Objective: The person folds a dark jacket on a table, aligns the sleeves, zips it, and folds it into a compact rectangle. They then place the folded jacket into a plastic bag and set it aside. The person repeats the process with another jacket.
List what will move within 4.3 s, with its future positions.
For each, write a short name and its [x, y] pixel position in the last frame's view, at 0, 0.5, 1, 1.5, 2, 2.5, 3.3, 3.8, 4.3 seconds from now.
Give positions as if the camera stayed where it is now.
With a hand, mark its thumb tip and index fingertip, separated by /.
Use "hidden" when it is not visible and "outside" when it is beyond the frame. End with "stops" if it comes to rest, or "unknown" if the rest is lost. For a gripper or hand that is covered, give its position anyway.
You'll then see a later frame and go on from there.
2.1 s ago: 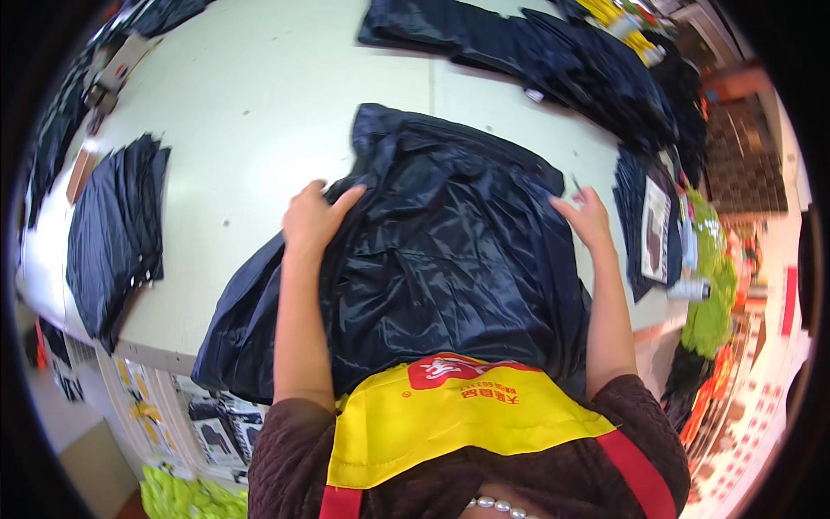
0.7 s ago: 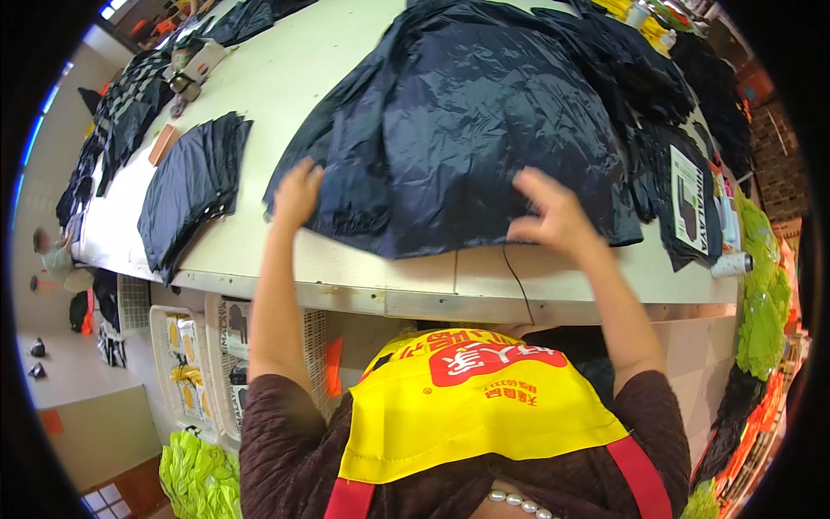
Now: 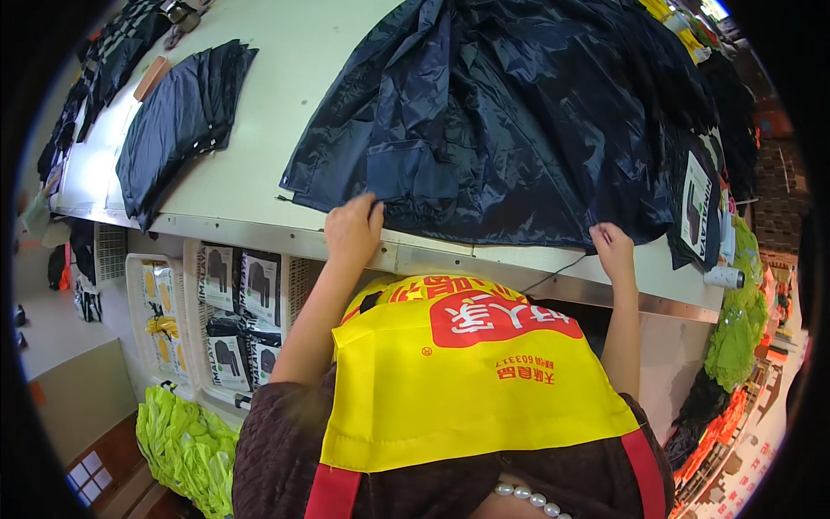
dark navy jacket: [499, 127] [504, 111] [510, 123] [517, 130] [518, 124] [521, 131] [522, 132] [517, 119] [488, 121]
small metal thread snips: [598, 230] [457, 138] [530, 159] [568, 172] [514, 177] [515, 182] [539, 176] [579, 174] [568, 184]
left hand: [381, 212]/[372, 198] [438, 168]/[434, 160] [480, 177]/[478, 141] [473, 164]/[481, 169] [486, 168]/[496, 178] [499, 174]/[506, 181] [498, 160]/[507, 177] [512, 189]/[523, 188] [490, 183]/[484, 168]
right hand: [594, 231]/[596, 230] [447, 153]/[450, 160] [517, 164]/[513, 168] [540, 174]/[548, 163] [512, 183]/[515, 166] [528, 189]/[534, 184] [551, 188]/[553, 165] [564, 188]/[563, 168] [529, 192]/[553, 190]

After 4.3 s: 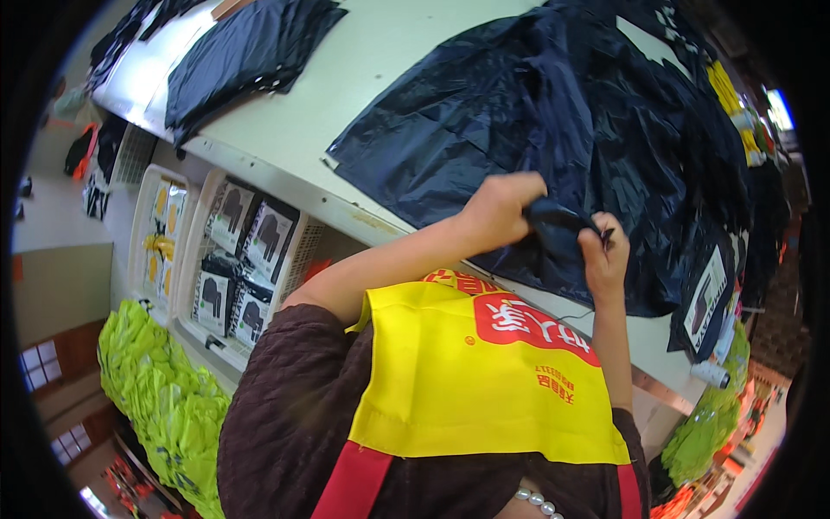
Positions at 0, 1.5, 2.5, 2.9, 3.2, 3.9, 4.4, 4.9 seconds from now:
dark navy jacket: [551, 156] [525, 158] [542, 151] [541, 152] [547, 152] [543, 150] [538, 160] [548, 172]
small metal thread snips: [606, 239] [413, 174] [426, 152] [443, 156] [419, 173] [426, 161] [560, 249] [585, 339]
left hand: [534, 213]/[533, 198] [329, 155]/[329, 155] [376, 146]/[384, 146] [405, 150]/[412, 147] [417, 151]/[424, 150] [421, 161]/[426, 159] [390, 213]/[372, 162] [345, 145]/[366, 129]
right hand: [568, 234]/[590, 239] [383, 185]/[392, 172] [395, 153]/[402, 155] [421, 163]/[420, 168] [410, 185]/[415, 201] [421, 164]/[434, 184] [539, 247]/[543, 251] [582, 341]/[583, 338]

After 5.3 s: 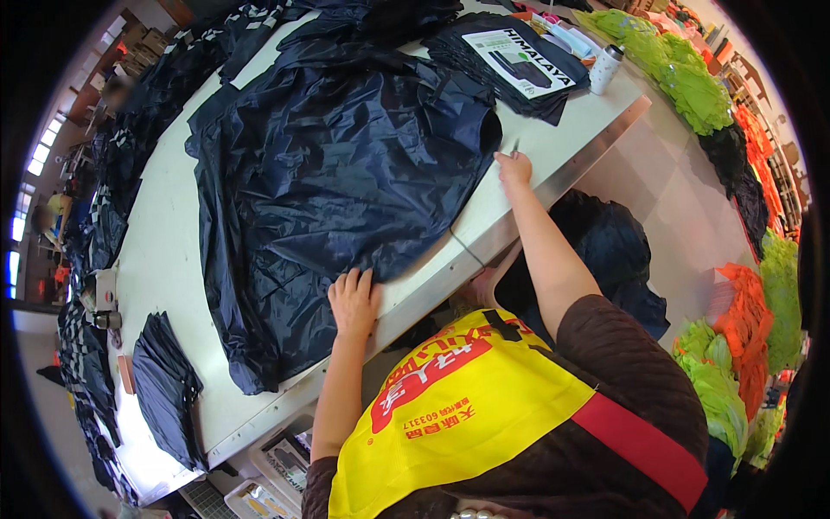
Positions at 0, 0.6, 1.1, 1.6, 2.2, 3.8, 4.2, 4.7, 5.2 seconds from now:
dark navy jacket: [331, 201] [301, 252] [303, 253] [296, 245] [284, 274] [296, 269] [297, 273] [301, 271] [302, 265]
small metal thread snips: [514, 151] [519, 162] [525, 172] [496, 186] [442, 213] [426, 264] [465, 267] [439, 265] [449, 209]
left hand: [378, 288]/[366, 271] [206, 423]/[202, 420] [410, 268]/[408, 257] [380, 226]/[416, 222] [340, 261]/[370, 255] [402, 277]/[414, 285] [399, 283]/[413, 286] [396, 281]/[408, 279] [409, 295]/[418, 281]
right hand: [496, 154]/[502, 157] [425, 311]/[423, 305] [511, 181]/[523, 178] [416, 286]/[408, 278] [427, 239]/[432, 238] [426, 271]/[418, 261] [440, 287]/[426, 268] [454, 275]/[428, 250] [444, 251]/[427, 229]

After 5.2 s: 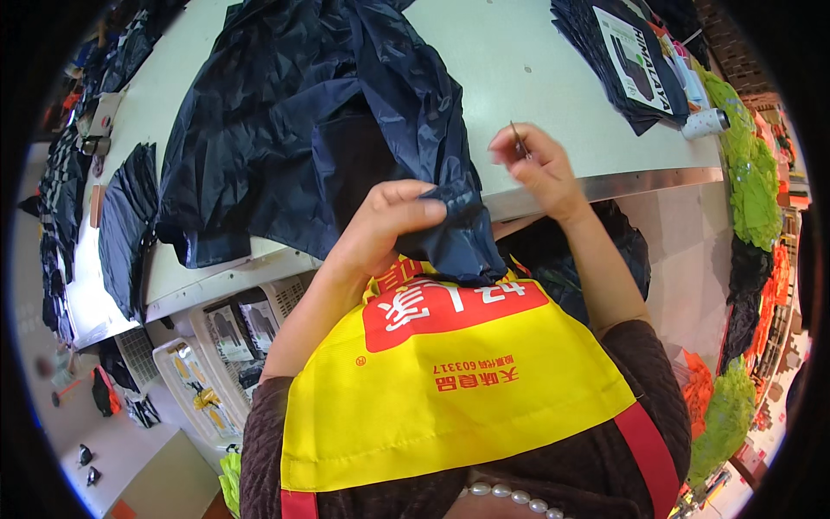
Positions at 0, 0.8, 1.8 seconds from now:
dark navy jacket: [318, 132] [322, 89] [259, 149]
left hand: [436, 215]/[450, 204] [335, 169]/[328, 169] [221, 342]/[210, 335]
right hand: [494, 184]/[483, 151] [353, 205]/[352, 191] [569, 105]/[582, 83]

